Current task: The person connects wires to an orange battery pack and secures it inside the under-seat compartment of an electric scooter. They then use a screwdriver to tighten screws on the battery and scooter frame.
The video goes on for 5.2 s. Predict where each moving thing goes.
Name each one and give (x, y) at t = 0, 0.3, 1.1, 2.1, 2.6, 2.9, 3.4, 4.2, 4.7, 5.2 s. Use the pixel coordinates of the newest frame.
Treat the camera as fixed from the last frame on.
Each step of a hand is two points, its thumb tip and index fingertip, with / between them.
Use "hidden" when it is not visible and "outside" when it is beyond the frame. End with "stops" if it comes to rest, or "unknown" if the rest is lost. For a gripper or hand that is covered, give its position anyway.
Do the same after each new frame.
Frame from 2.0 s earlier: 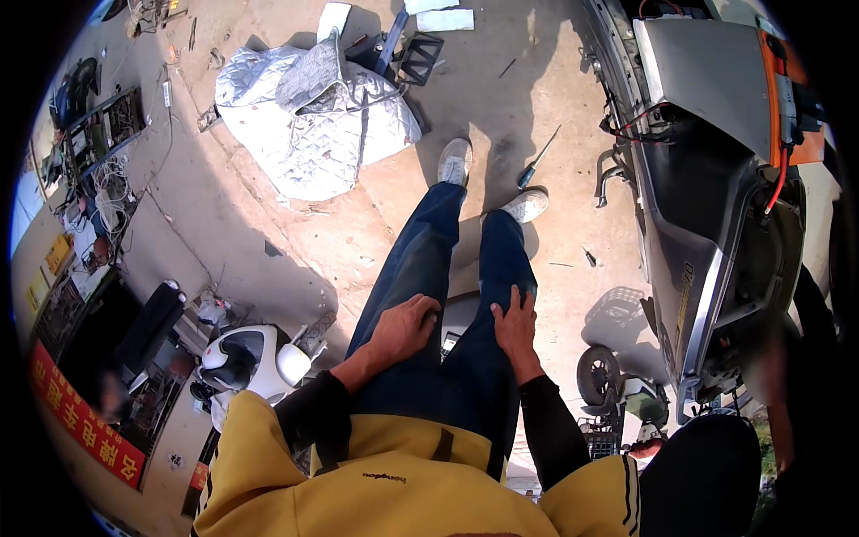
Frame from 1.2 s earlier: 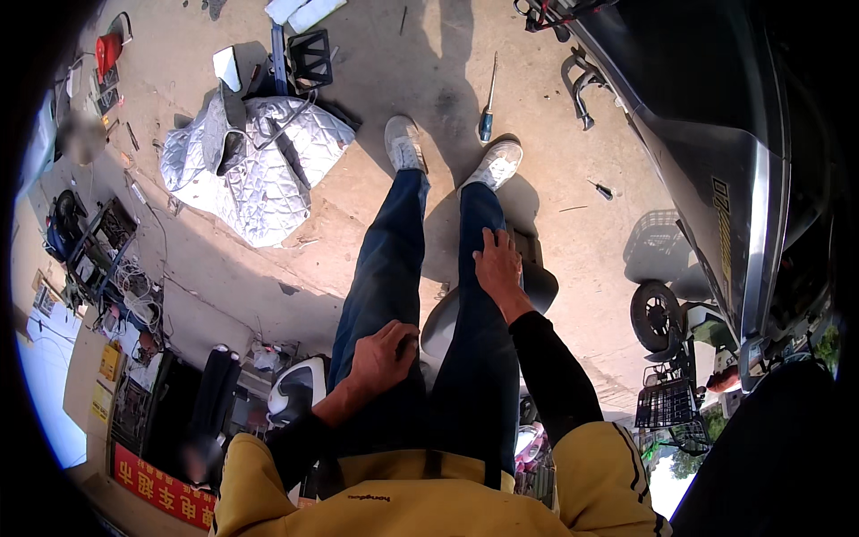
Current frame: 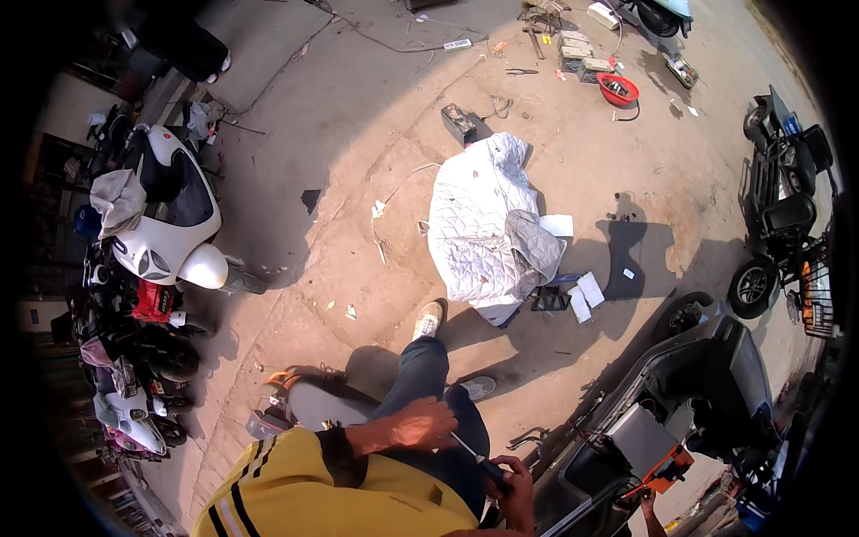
long screwdriver with blue-black handle: (478, 459) (521, 404) hidden (418, 42) outside outside outside outside outside outside
left hand: (448, 443)/(448, 429) (330, 357)/(321, 356) (254, 231)/(255, 234) outside outside outside outside outside outside outside
right hand: (507, 475)/(494, 463) (550, 424)/(537, 407) (444, 218)/(448, 219) (407, 56)/(405, 54) outside outside outside outside outside outside

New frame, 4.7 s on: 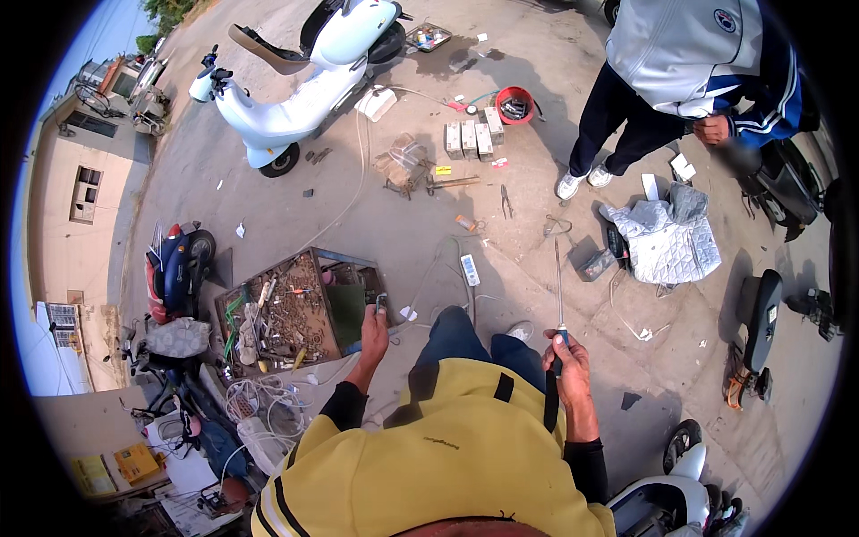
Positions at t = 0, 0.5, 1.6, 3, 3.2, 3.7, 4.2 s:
long screwdriver with blue-black handle: (561, 322) (660, 383) (778, 365) (801, 157) (789, 142) (768, 120) (768, 120)
small Y-shaped socket wrench: (380, 302) (652, 390) (782, 309) (780, 131) (772, 120) hidden hidden
left hand: (382, 310)/(383, 315) (636, 384)/(643, 377) (782, 310)/(780, 307) (782, 129)/(779, 128) (773, 123)/(770, 120) (763, 102)/(761, 102) (763, 112)/(761, 111)
right hand: (555, 337)/(547, 335) (651, 396)/(653, 384) (777, 362)/(773, 362) (803, 162)/(798, 157) (792, 146)/(787, 144) (768, 125)/(768, 123) (768, 125)/(770, 122)

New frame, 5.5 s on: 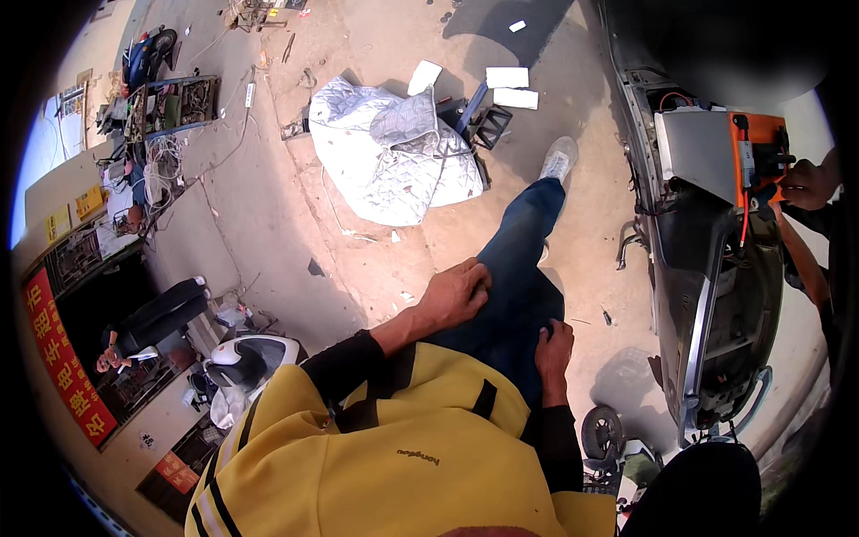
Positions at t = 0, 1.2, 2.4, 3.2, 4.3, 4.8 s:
left hand: (482, 290)/(484, 282) (333, 2)/(338, 3) unknown
right hand: (547, 328)/(554, 319) outside unknown

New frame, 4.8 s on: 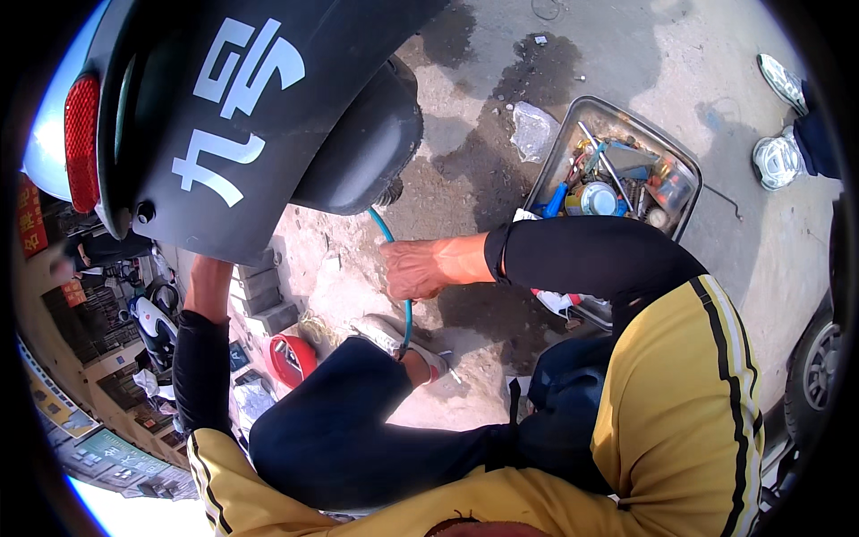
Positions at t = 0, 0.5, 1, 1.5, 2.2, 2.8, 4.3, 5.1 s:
red tire inflator with gauge and hose: (385, 231) (339, 246) (346, 282) (415, 264) (403, 252) (404, 244) (404, 232) (375, 241)
left hand: (214, 186)/(225, 178) (260, 207)/(266, 212) (281, 253)/(285, 256) (463, 264)/(451, 189) (415, 171)/(414, 172) (324, 143)/(308, 137) (365, 146)/(342, 128) (496, 249)/(498, 218)
right hand: (415, 287)/(417, 283) (406, 244)/(416, 229) (437, 263)/(427, 251) (441, 237)/(444, 242) (496, 116)/(476, 116) (453, 100)/(478, 102) (426, 59)/(430, 49) (442, 243)/(434, 214)

